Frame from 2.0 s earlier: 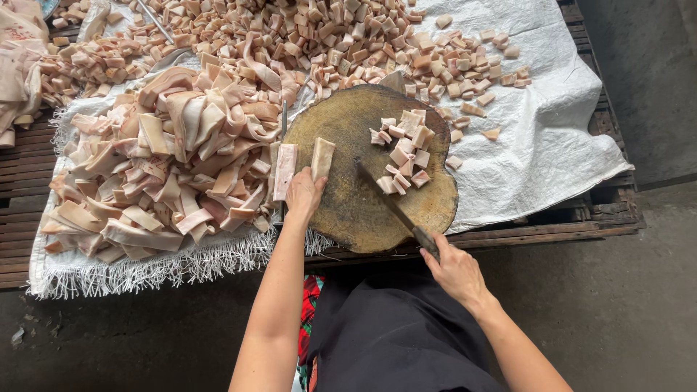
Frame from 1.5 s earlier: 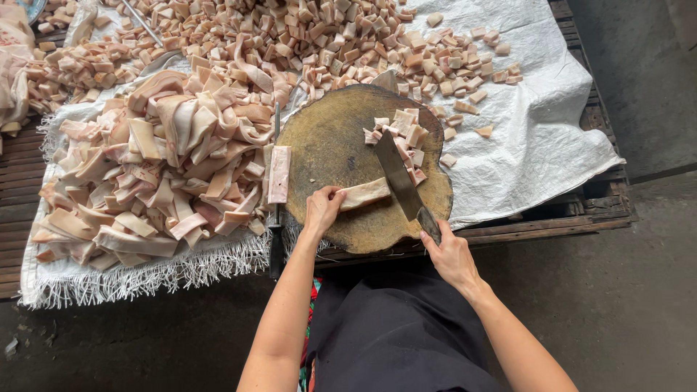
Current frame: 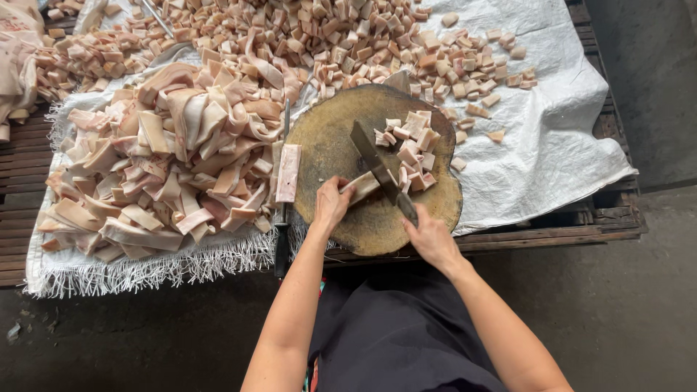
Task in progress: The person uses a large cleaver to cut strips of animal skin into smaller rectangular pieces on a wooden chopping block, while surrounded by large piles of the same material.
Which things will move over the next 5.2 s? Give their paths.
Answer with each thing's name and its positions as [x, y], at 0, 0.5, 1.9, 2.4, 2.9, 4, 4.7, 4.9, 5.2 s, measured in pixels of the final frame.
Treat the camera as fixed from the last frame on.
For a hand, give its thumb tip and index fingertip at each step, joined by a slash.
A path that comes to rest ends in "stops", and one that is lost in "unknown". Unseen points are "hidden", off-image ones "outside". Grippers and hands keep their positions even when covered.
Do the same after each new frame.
large cleaver: [381, 172] [374, 165] [356, 180] [442, 154] [460, 133] [455, 132] [435, 157] [435, 159] [425, 139]
pink speckled skin strip: [288, 173] [288, 173] [288, 173] [288, 173] [288, 173] [290, 176] [381, 175] [378, 178] [385, 176]
heap of cut skin pieces: [412, 147] [412, 147] [412, 147] [403, 155] [420, 112] hidden hidden hidden hidden
left hand: [351, 188]/[346, 186] [355, 185]/[351, 182] [348, 190]/[343, 183] [393, 208]/[358, 168] [416, 159]/[393, 117] [298, 194]/[281, 189] [365, 181]/[363, 176] [359, 180]/[355, 178] [366, 180]/[363, 174]
right hand: [405, 220]/[413, 211] [395, 220]/[406, 206] [380, 227]/[391, 215] [440, 217]/[448, 214] [445, 188]/[454, 188] [456, 184]/[464, 181] [442, 213]/[449, 210] [441, 215]/[453, 209] [436, 210]/[446, 206]

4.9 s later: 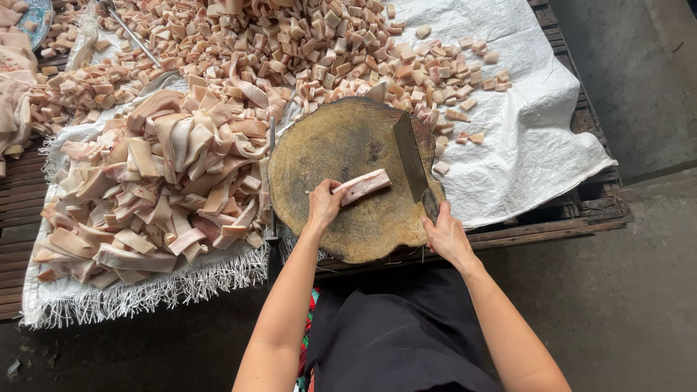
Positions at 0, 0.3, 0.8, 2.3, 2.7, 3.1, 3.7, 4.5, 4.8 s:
large cleaver: [414, 163] [400, 146] [387, 175] [388, 146] [369, 174] [399, 148] [397, 170] [393, 139] [376, 170]
left hand: [344, 190]/[340, 188] [351, 189]/[348, 184] [344, 191]/[342, 187] [359, 186]/[358, 181] [358, 187]/[355, 182] [360, 185]/[361, 179] [372, 185]/[365, 180] [215, 154]/[173, 112] [187, 145]/[186, 127]
right hand: [424, 217]/[436, 211] [416, 213]/[426, 209] [404, 218]/[418, 213] [405, 209]/[413, 205] [389, 220]/[402, 212] [411, 211]/[417, 208] [411, 229]/[418, 223] [408, 188]/[419, 182] [405, 210]/[416, 210]

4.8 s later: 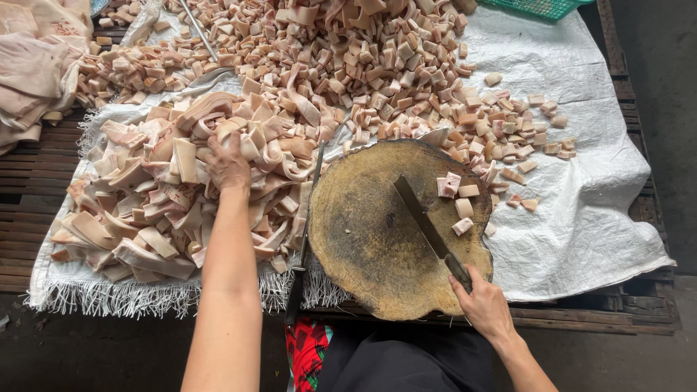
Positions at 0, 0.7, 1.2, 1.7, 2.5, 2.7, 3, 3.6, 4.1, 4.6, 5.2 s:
large cleaver: [427, 226] [451, 234] [468, 232] [481, 238] [473, 226] [502, 211] [460, 229] [494, 190] [500, 194] [465, 227] [451, 231]
long reddish skin strip: hidden [358, 206] [359, 209] [432, 243] [422, 246] [425, 244] [425, 244] [426, 243] [425, 240] stops
left hand: [233, 154]/[235, 134] [368, 256]/[360, 211] [344, 216]/[344, 209] [406, 235]/[405, 239] [385, 246]/[381, 240] [390, 246]/[386, 240] [392, 247]/[387, 241] [397, 243]/[392, 238] [400, 241]/[395, 235] [403, 241]/[398, 236] [406, 238]/[403, 233]
right hand: [452, 280]/[461, 280] [460, 292]/[472, 284] [470, 292]/[479, 293] [485, 297]/[496, 292] [487, 287]/[493, 288] [506, 285]/[508, 286] [468, 287]/[482, 283] [485, 285]/[491, 279] [499, 288]/[505, 286] [475, 288]/[481, 293] [467, 294]/[476, 301]

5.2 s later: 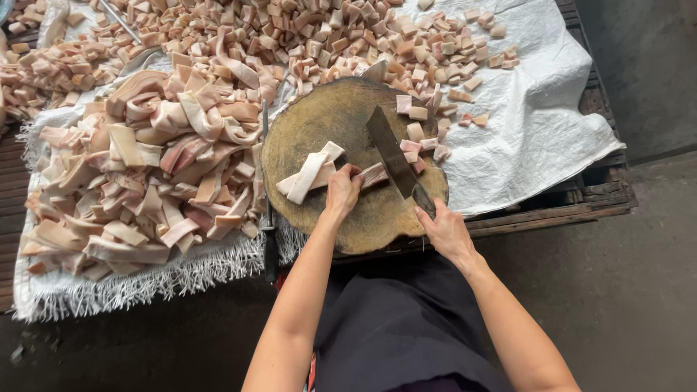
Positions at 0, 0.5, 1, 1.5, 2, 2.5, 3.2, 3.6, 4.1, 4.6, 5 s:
large cleaver: [394, 156] [390, 164] [394, 121] [398, 147] [408, 187] [416, 159] [391, 160] [388, 157] [398, 116] [396, 144] [405, 196]
white skin strip: [306, 176] [306, 176] [306, 176] [306, 176] [310, 172] [379, 172] [366, 175] [382, 175] [382, 177] [376, 178] hidden
left hand: [360, 176]/[357, 172] [370, 173]/[367, 169] [368, 171]/[368, 164] [342, 171]/[338, 161] [310, 193]/[296, 183] [367, 179]/[360, 177] [350, 177]/[347, 175] [368, 178]/[365, 172] [370, 177]/[366, 172] [348, 169]/[347, 162] [308, 191]/[292, 177]
right hand: [418, 209]/[431, 215] [404, 208]/[421, 204] [412, 204]/[420, 204] [422, 210]/[429, 209] [437, 231]/[450, 228] [430, 212]/[440, 215] [413, 211]/[426, 214] [405, 206]/[418, 205] [415, 201]/[424, 201] [424, 212]/[433, 208] [438, 241]/[451, 236]

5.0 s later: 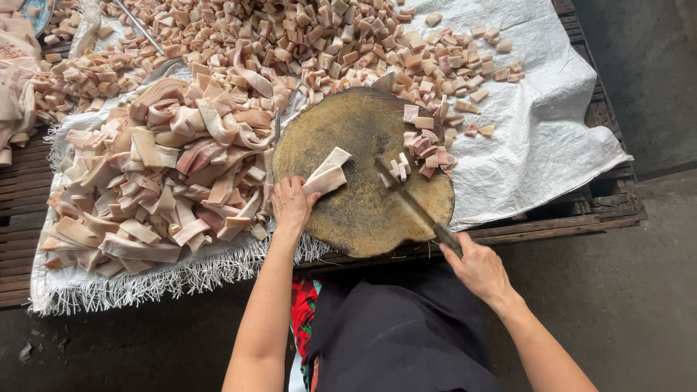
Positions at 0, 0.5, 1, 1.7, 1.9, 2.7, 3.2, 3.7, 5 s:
large cleaver: [412, 201] [403, 208] [429, 178] [402, 170] [409, 159] [423, 119] [407, 156] [393, 163] [426, 160]
wide pale skin strip: [325, 182] [310, 181] [396, 180] [387, 186] [382, 189] [391, 183] [392, 183] [388, 181] hidden
narrow white skin strip: [331, 162] [331, 162] [331, 162] [331, 162] [331, 162] [331, 162] [331, 162] [331, 162] [395, 186]
left hand: [318, 195]/[303, 182] [301, 183]/[296, 184] [372, 188]/[373, 186] [365, 195]/[362, 191] [365, 195]/[362, 192] [377, 190]/[375, 187] [381, 190]/[380, 187] [381, 189]/[379, 187] [370, 193]/[366, 189]
right hand: [444, 246]/[456, 242] [435, 251]/[445, 244] [443, 230]/[453, 227] [417, 215]/[431, 210] [428, 212]/[438, 216] [438, 201]/[447, 199] [425, 212]/[435, 214] [414, 215]/[427, 219] [442, 212]/[452, 213]

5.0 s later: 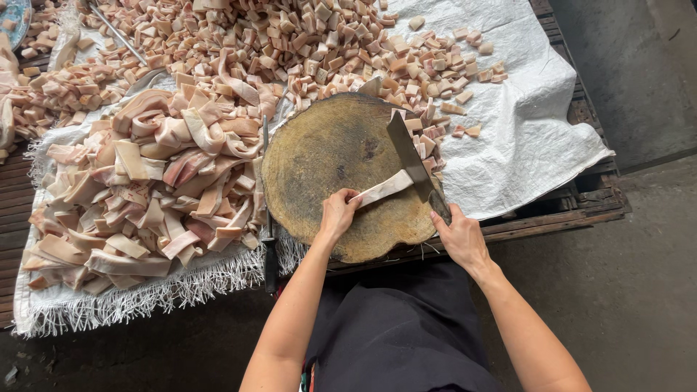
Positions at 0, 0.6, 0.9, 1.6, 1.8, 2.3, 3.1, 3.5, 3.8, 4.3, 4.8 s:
large cleaver: [414, 161] [396, 164] [402, 121] [383, 134] [372, 182] [392, 203] [431, 109] [367, 145] stops
narrow white skin strip: [383, 189] [375, 195] [379, 194] [375, 197] [371, 199] [367, 196] hidden hidden hidden hidden hidden
handful of skin strips: hidden hidden hidden hidden hidden hidden hidden hidden [205, 127] [211, 126] [190, 126]
left hand: [360, 196]/[356, 192] [355, 200]/[351, 199] [359, 200]/[354, 199] [362, 201]/[358, 199] [360, 200]/[357, 199] [329, 189]/[328, 178] [366, 176]/[363, 171] [258, 170]/[235, 153] [229, 160]/[232, 125] [234, 130]/[233, 121] [210, 134]/[198, 109]
right hand: [432, 212]/[442, 212] [418, 214]/[431, 218] [419, 207]/[426, 206] [406, 214]/[413, 210] [396, 230]/[410, 228] [430, 250]/[439, 240] [452, 152]/[462, 149] [390, 193]/[400, 193] [380, 191]/[395, 189] stops

